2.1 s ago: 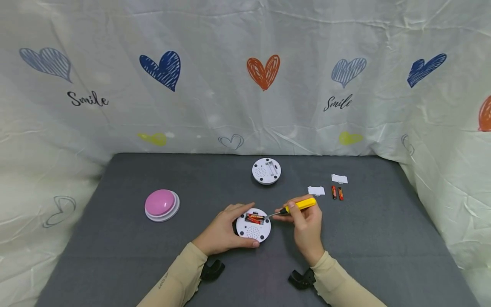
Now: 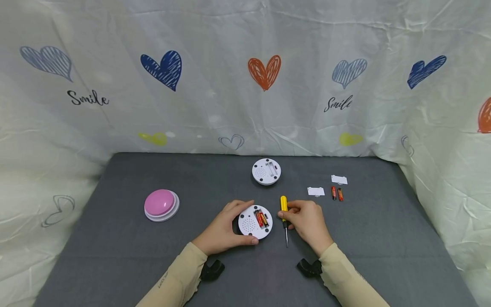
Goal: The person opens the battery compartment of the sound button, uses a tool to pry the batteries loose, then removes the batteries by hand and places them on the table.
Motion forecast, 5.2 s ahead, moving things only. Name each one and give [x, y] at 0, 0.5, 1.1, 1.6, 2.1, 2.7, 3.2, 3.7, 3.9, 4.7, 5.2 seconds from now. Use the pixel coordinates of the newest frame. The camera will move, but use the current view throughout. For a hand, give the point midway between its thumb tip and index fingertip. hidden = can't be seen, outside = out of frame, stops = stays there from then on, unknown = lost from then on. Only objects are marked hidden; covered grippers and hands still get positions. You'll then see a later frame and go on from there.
red and black battery: [263, 218] [263, 218] [266, 221] [266, 221] [266, 221] [267, 221] [280, 214] [311, 205] stops
right hand: [266, 207] [268, 199] [247, 219] [248, 220] [248, 227] [249, 230] [261, 215] [291, 208] [293, 208] [294, 206] [282, 205]

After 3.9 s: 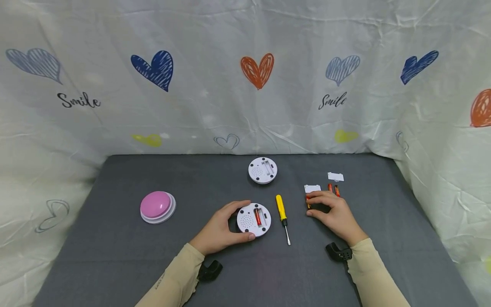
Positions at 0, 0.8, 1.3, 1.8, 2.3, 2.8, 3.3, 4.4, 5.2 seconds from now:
right hand: [290, 207] [291, 205] [279, 204] [255, 214] [243, 218] [242, 220] [243, 218] [245, 215] [247, 212]

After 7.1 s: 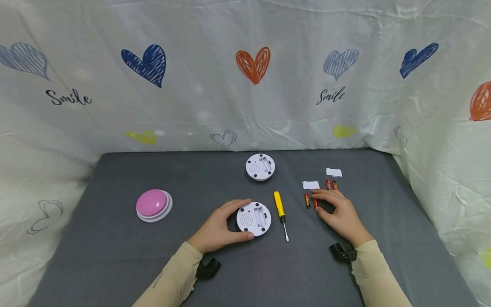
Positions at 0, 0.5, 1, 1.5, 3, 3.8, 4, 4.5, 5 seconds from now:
white round sound button: [254, 219] [254, 219] [253, 220] [252, 220] [219, 173] stops
pink sound button with white base: [154, 205] [154, 205] [154, 205] [154, 205] [154, 205] [153, 206] [151, 208] [168, 212] [215, 215]
right hand: [297, 201] [297, 200] [276, 203] [246, 219] [213, 171] [145, 204] [135, 207] [157, 206] [204, 210]

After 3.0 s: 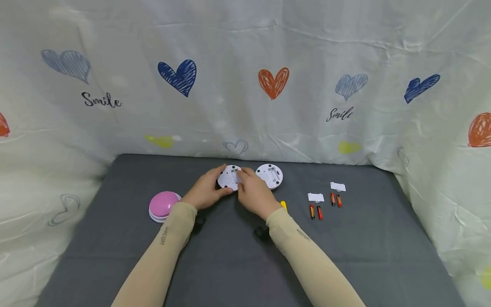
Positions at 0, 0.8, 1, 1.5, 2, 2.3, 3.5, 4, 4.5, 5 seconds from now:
pink sound button with white base: [165, 206] [166, 206] [163, 208] [179, 213] [224, 219] [246, 224] [251, 225] [253, 222] stops
left hand: [215, 175] [154, 200] [153, 205] [170, 208] [213, 215] [233, 218] [236, 220] [237, 218] [236, 213] [237, 211]
right hand: [224, 176] [160, 203] [151, 206] [171, 206] [215, 213] [235, 216] [238, 220] [241, 212] [239, 214] [242, 209]

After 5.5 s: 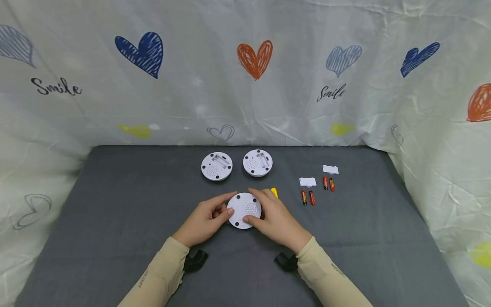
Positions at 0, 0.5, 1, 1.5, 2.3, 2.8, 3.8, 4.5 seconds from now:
left hand: [223, 201] [221, 207] [226, 209] stops
right hand: [232, 202] [233, 208] [228, 211] [228, 214] [229, 215] [229, 217] [225, 219] [223, 219]

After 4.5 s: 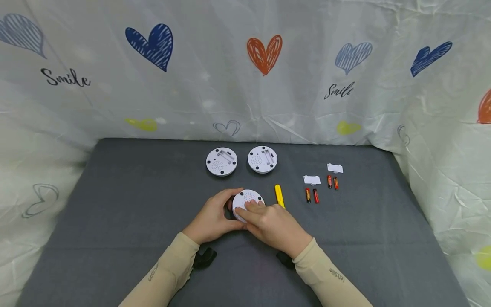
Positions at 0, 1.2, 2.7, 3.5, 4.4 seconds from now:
yellow-handled screwdriver: [282, 206] [282, 206] [282, 206] [282, 206] [284, 196]
white battery cover: hidden [263, 188] [341, 198] stops
right hand: [227, 215] [249, 194] [324, 199] [269, 190] [264, 186]

